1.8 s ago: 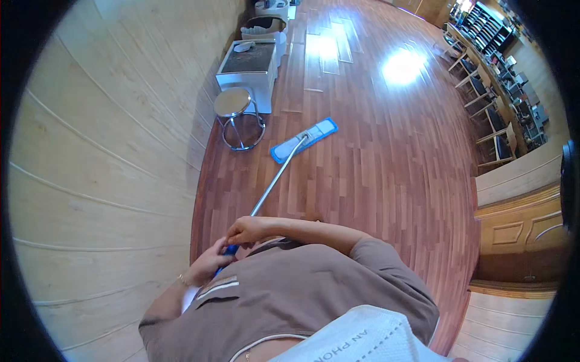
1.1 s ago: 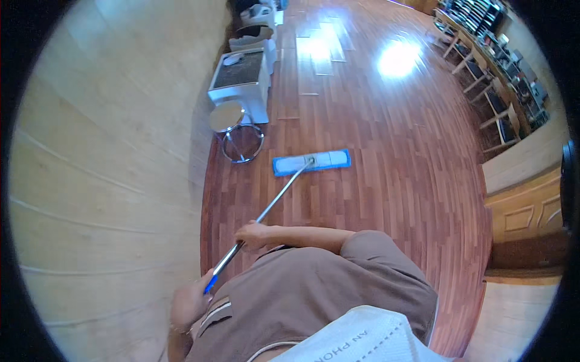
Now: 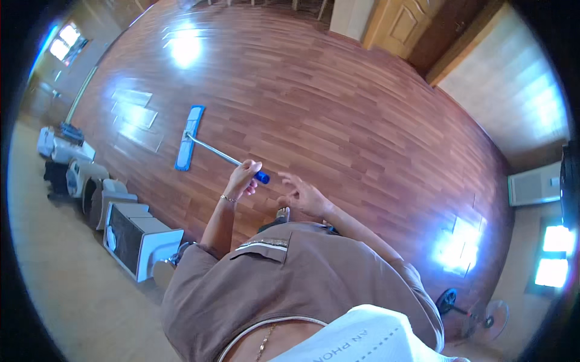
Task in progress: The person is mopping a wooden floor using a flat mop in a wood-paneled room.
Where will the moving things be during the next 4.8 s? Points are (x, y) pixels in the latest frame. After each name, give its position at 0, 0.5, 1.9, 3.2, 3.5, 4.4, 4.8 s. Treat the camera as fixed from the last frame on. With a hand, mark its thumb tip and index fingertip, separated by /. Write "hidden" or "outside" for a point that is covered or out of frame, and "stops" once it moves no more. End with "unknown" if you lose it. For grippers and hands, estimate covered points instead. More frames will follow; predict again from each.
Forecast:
blue flat mop with metal pole: (189, 137) (222, 159) (337, 199) (235, 115) (271, 138) (408, 313) (406, 322)
left hand: (260, 165)/(258, 172) (242, 181)/(247, 168) (320, 272)/(325, 272) (262, 156)/(254, 153) (289, 184)/(287, 182) (346, 330)/(349, 329) (339, 345)/(341, 344)
right hand: (280, 202)/(281, 178) (279, 201)/(278, 193) outside/(280, 360) (267, 197)/(267, 191) (330, 258)/(329, 246) outside outside

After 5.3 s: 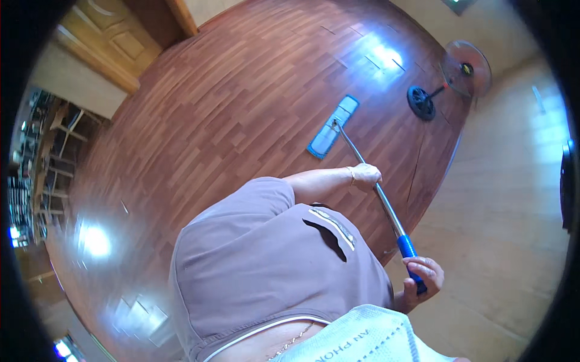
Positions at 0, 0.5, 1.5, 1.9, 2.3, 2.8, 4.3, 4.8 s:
blue flat mop with metal pole: (336, 124) (206, 94) (226, 103) (345, 43) (391, 29) (363, 37) (453, 150) (420, 215)
left hand: (368, 189)/(371, 187) (293, 126)/(291, 124) (266, 119)/(262, 119) (339, 83)/(337, 80) (360, 78)/(347, 62) (364, 94)/(363, 80) (367, 102)/(379, 97) (383, 103)/(397, 107)
right hand: (404, 280)/(413, 266) (375, 134)/(358, 119) (344, 108)/(345, 106) (395, 96)/(400, 83) (360, 84)/(348, 43) (323, 89)/(322, 83) (381, 130)/(386, 138) (366, 173)/(369, 176)

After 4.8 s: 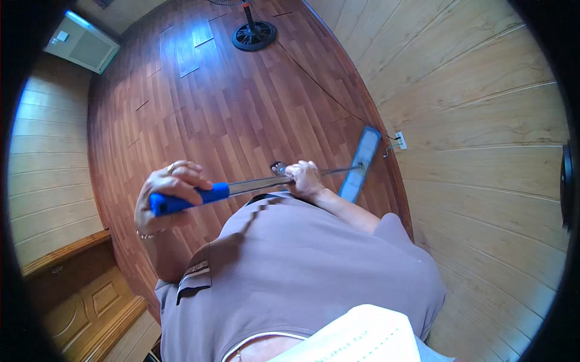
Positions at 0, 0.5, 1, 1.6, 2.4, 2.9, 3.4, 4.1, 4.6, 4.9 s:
blue flat mop with metal pole: (360, 167) (352, 196) (308, 102) (206, 72) (155, 131) (152, 162) (175, 178) (149, 101) (161, 45) (168, 34)
left hand: (191, 226)/(200, 201) (210, 213)/(211, 189) (204, 198)/(195, 183) (197, 181)/(188, 167) (202, 160)/(197, 162) (189, 127)/(184, 140) (209, 101)/(203, 110) (177, 92)/(165, 97) (165, 45)/(161, 48) (174, 32)/(167, 34)
right hand: (286, 182)/(290, 179) (293, 186)/(300, 188) (262, 145)/(273, 142) (213, 129)/(222, 123) (187, 134)/(186, 137) (189, 172)/(191, 168) (224, 187)/(223, 185) (190, 131)/(189, 130) (183, 74)/(181, 74) (184, 62)/(186, 58)

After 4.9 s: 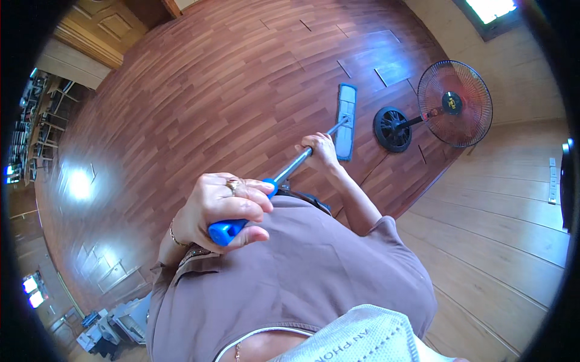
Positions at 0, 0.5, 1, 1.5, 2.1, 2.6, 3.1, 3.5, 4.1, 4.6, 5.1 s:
blue flat mop with metal pole: (345, 120) (298, 146) (188, 179) (187, 201) (124, 275) (140, 331) (153, 335) (123, 300) (140, 214) (171, 196) (117, 215)
left hand: (265, 235)/(258, 218) (243, 309)/(218, 293) (304, 239)/(301, 214) (301, 198)/(298, 188) (190, 221)/(188, 227) (168, 283)/(171, 290) (176, 292)/(178, 296) (165, 260)/(162, 266) (245, 218)/(243, 214) (284, 216)/(289, 210) (191, 186)/(192, 187)
right hand: (298, 149)/(307, 151) (264, 171)/(278, 171) (337, 287)/(345, 245) outside outside/(149, 358) (137, 339)/(137, 337) (146, 326)/(146, 324) (154, 331)/(151, 326) outside/(266, 356) outside (196, 298)/(187, 300)

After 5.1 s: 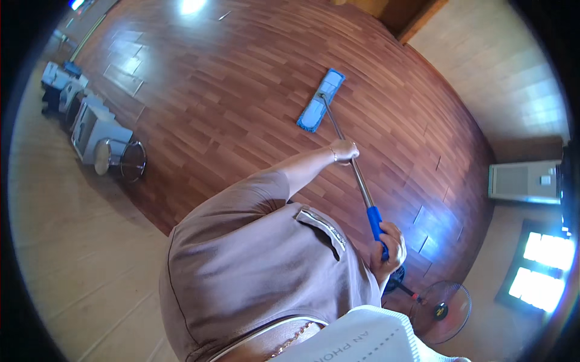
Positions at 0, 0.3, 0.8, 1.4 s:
blue flat mop with metal pole: (322, 98) (258, 89) (157, 158) (150, 188)
left hand: (350, 157)/(349, 158) (308, 134)/(306, 133) (235, 155)/(227, 160) (209, 180)/(204, 183)
right hand: (376, 238)/(384, 236) (347, 203)/(353, 195) (273, 194)/(269, 177) (240, 190)/(239, 189)

